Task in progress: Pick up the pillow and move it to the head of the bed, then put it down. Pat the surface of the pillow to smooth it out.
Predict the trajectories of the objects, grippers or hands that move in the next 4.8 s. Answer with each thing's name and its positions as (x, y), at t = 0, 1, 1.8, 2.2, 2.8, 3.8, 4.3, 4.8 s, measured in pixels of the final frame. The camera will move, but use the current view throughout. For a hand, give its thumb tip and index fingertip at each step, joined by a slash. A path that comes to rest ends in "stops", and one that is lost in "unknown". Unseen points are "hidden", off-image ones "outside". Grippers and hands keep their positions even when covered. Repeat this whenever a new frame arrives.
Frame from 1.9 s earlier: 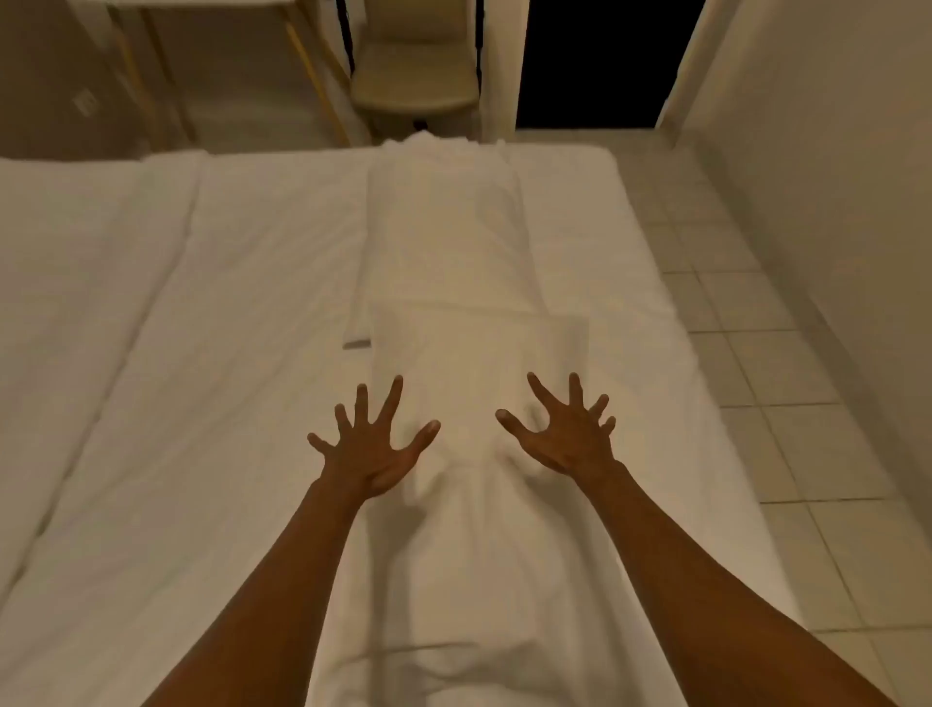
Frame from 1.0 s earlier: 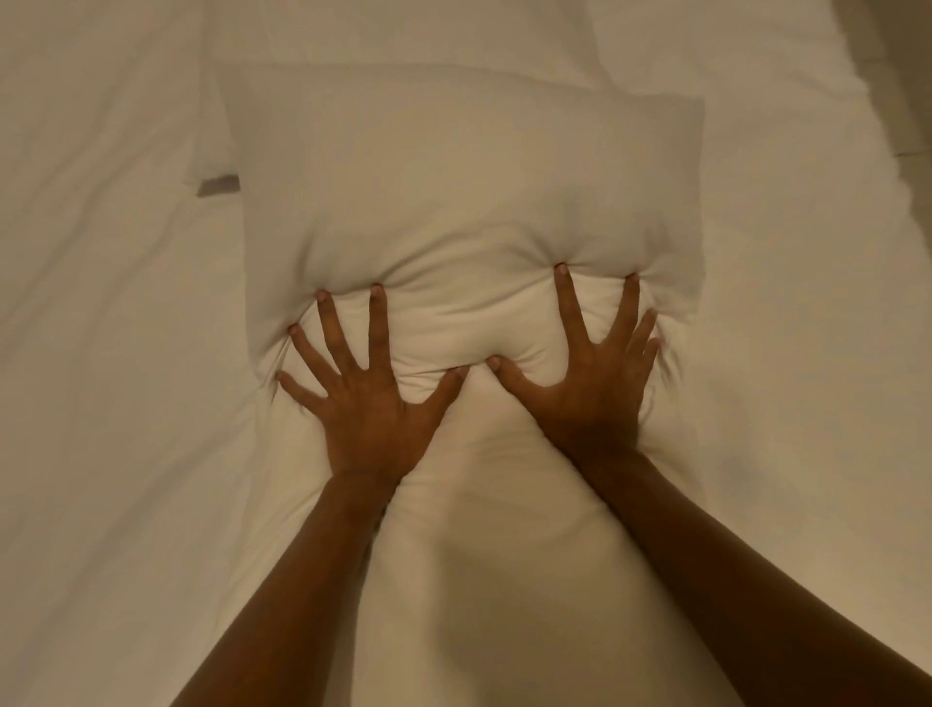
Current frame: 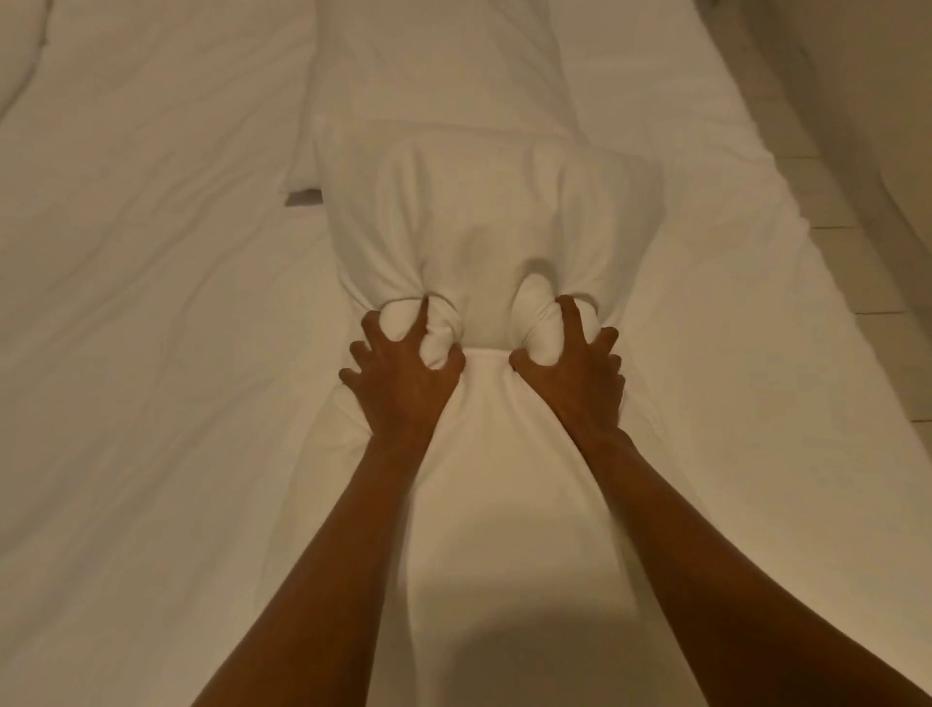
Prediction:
white pillow: (492, 430) hidden hidden hidden hidden outside outside outside

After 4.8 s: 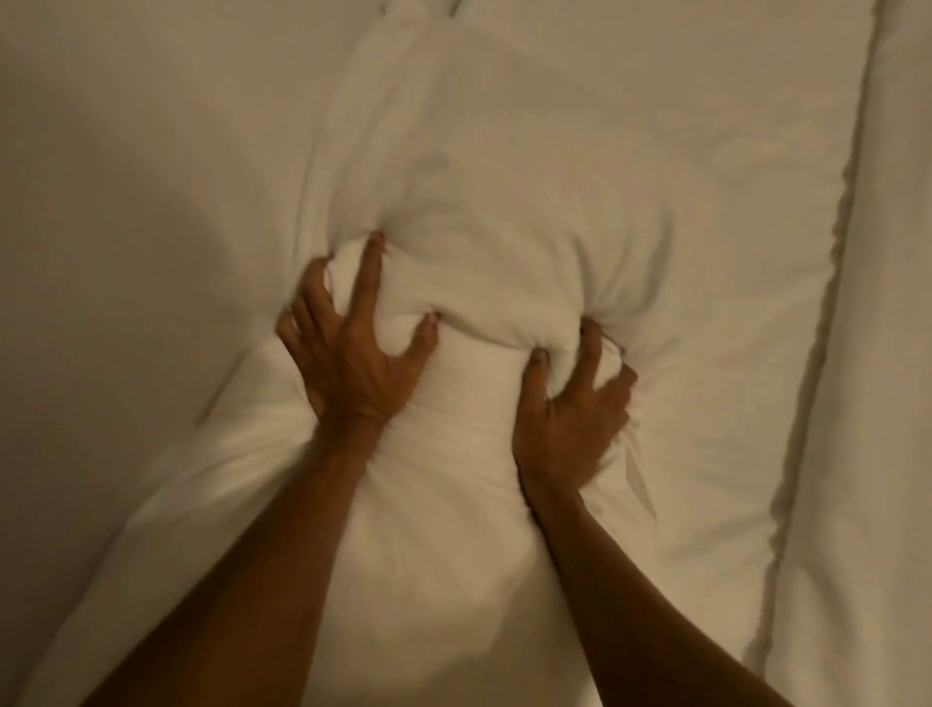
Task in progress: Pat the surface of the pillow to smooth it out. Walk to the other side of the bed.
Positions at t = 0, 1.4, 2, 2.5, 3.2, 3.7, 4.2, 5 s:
white pillow: (444, 423) (418, 538) stops
left hand: (429, 307)/(370, 239) (267, 467)/(229, 379) (353, 476)/(309, 387) (291, 472)/(236, 375) (381, 390)/(339, 312) (372, 485)/(326, 395) outside unknown
right hand: (542, 350)/(586, 322) (412, 543)/(420, 427) (517, 384)/(539, 274) (399, 467)/(385, 364) (539, 313)/(562, 230) (470, 443)/(499, 350) outside/(702, 679) unknown

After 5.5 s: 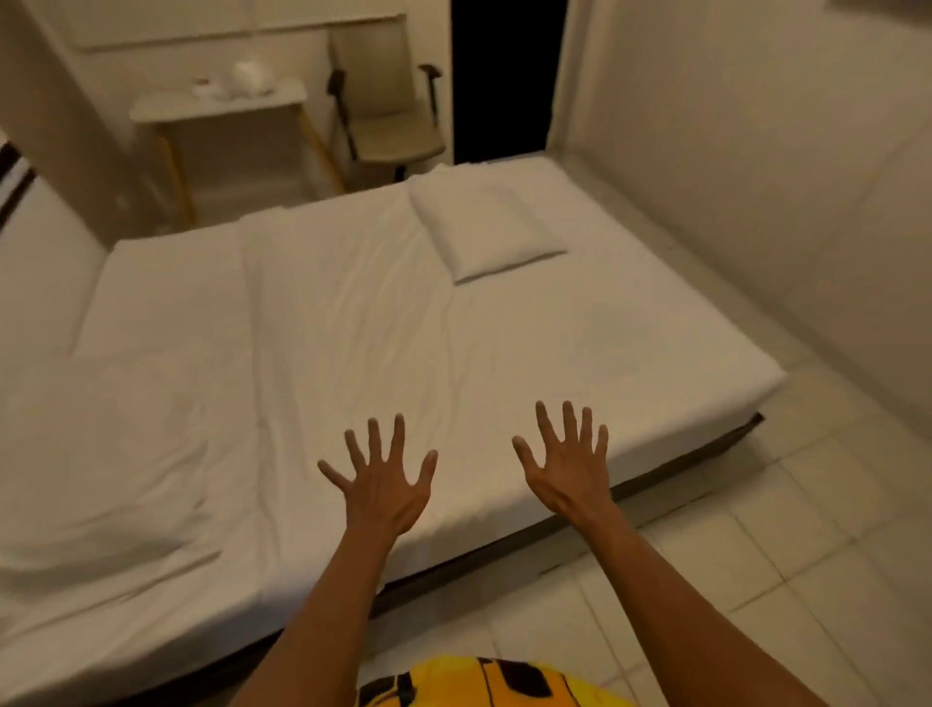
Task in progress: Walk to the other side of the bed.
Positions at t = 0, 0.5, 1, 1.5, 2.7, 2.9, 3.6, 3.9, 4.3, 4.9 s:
left hand: (430, 452)/(396, 416) (680, 403)/(647, 350) (822, 332)/(791, 296) (925, 286)/(878, 262) (795, 162)/(765, 158) (777, 150)/(747, 149) (685, 104)/(655, 112) (656, 87)/(630, 96) (626, 80)/(602, 86) (555, 63)/(535, 67)
right hand: (519, 437)/(544, 400) (734, 411)/(767, 381) (898, 348)/outside outside (821, 156)/(815, 150) (790, 148)/(783, 141) (691, 114)/(684, 109) (659, 96)/(650, 81) (627, 87)/(615, 77) (558, 66)/(547, 57)

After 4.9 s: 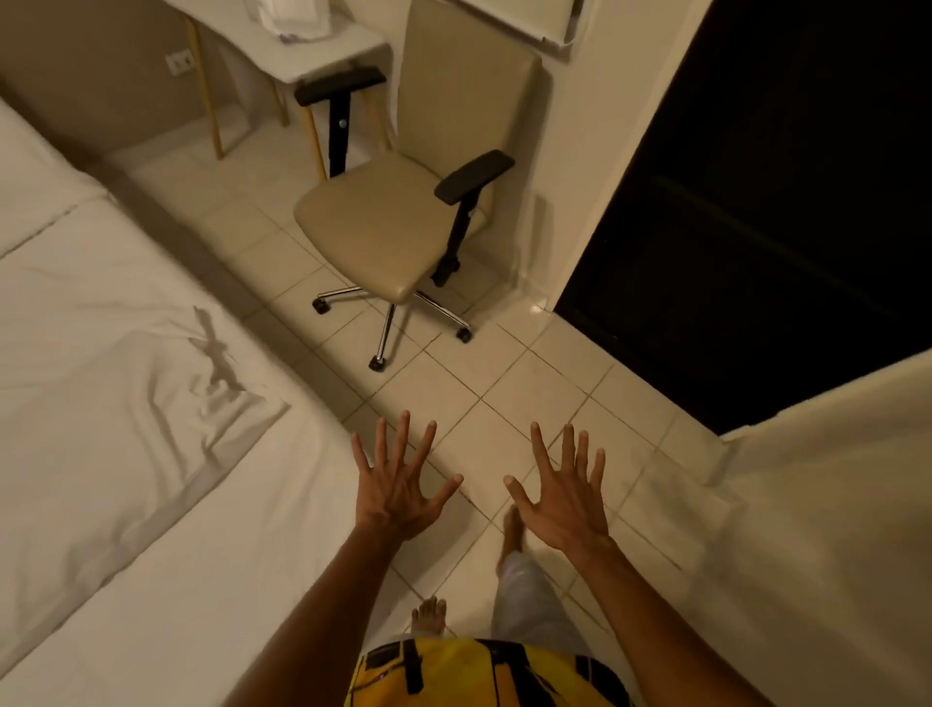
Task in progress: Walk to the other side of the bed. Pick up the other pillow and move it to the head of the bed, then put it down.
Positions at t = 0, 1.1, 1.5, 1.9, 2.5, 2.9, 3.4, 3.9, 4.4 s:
white pillow: (87, 481) (87, 481) (87, 481) (87, 481) (87, 481) (108, 472) (118, 470) (116, 467) (21, 398)
left hand: (460, 468)/(431, 412) (247, 272)/(193, 274) (134, 299)/(77, 328) (34, 337)/outside (41, 485)/(9, 545) (56, 480)/(37, 546) (65, 496)/(50, 544) (69, 499)/(50, 517) outside
right hand: (510, 468)/(543, 415) (282, 255)/(267, 223) (146, 265)/(107, 243) (24, 294)/outside (23, 463)/outside (35, 467)/outside (49, 476)/outside (35, 464)/(14, 472) outside

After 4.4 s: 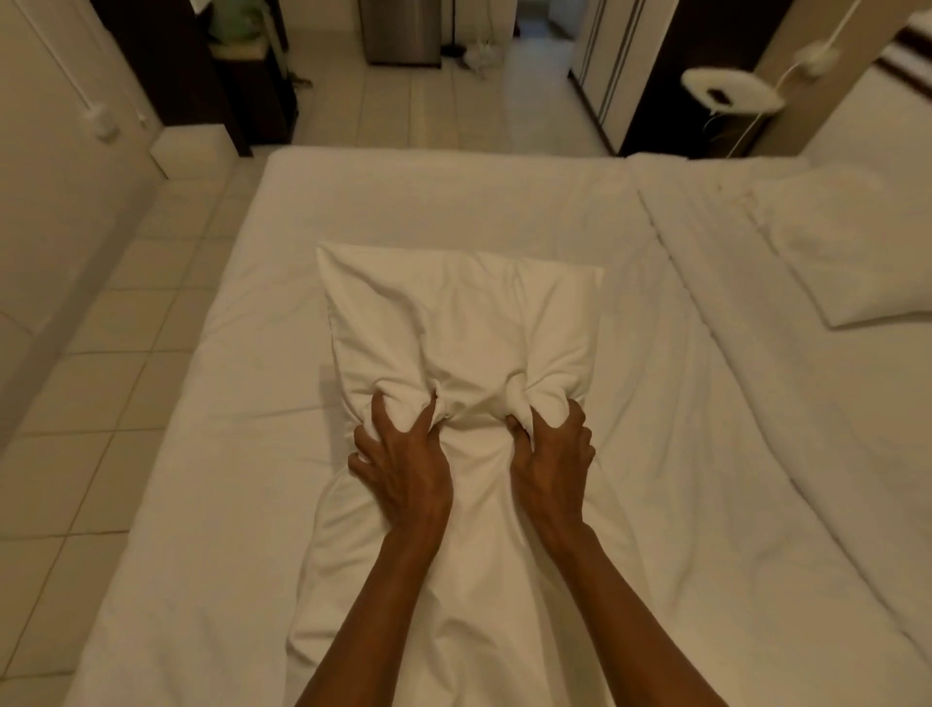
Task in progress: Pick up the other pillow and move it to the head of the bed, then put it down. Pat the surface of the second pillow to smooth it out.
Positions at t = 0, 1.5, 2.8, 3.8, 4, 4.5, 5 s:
white pillow: (473, 488) outside outside outside outside outside outside
left hand: (432, 420)/(432, 392) outside outside outside outside outside outside
right hand: (526, 412)/(530, 394) outside outside outside outside outside outside

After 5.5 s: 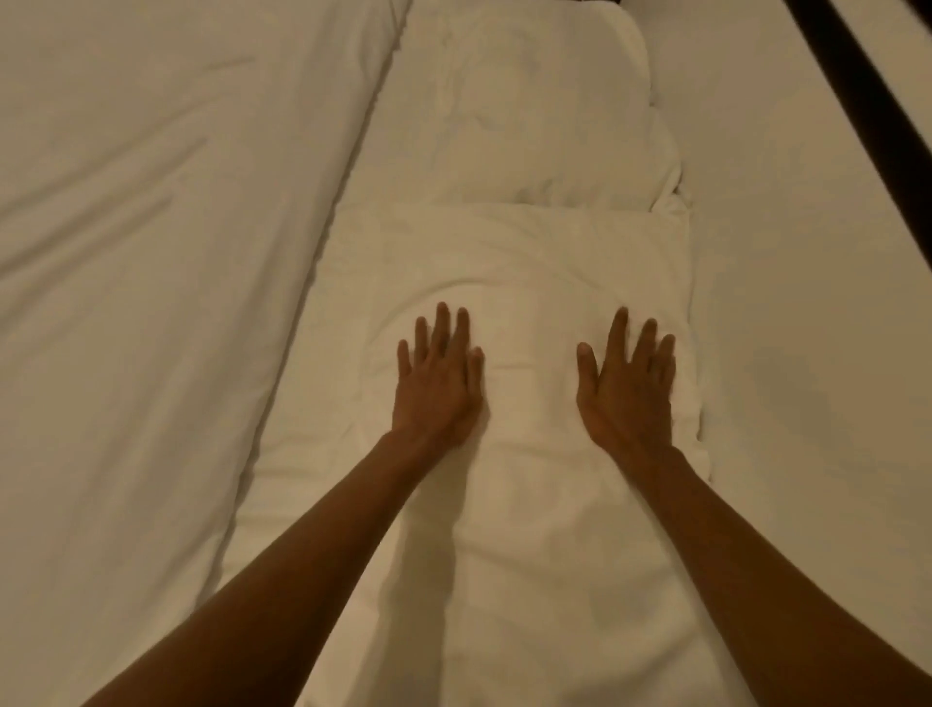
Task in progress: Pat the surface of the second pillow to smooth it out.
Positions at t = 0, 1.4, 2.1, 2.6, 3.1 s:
left hand: (475, 348)/(463, 305) (441, 610)/(425, 531) (465, 582)/(437, 508) (476, 604)/(444, 524) (448, 644)/(427, 559)
right hand: (583, 347)/(624, 314) (569, 602)/(626, 536) (590, 581)/(637, 520) (575, 564)/(623, 505) (578, 643)/(671, 574)

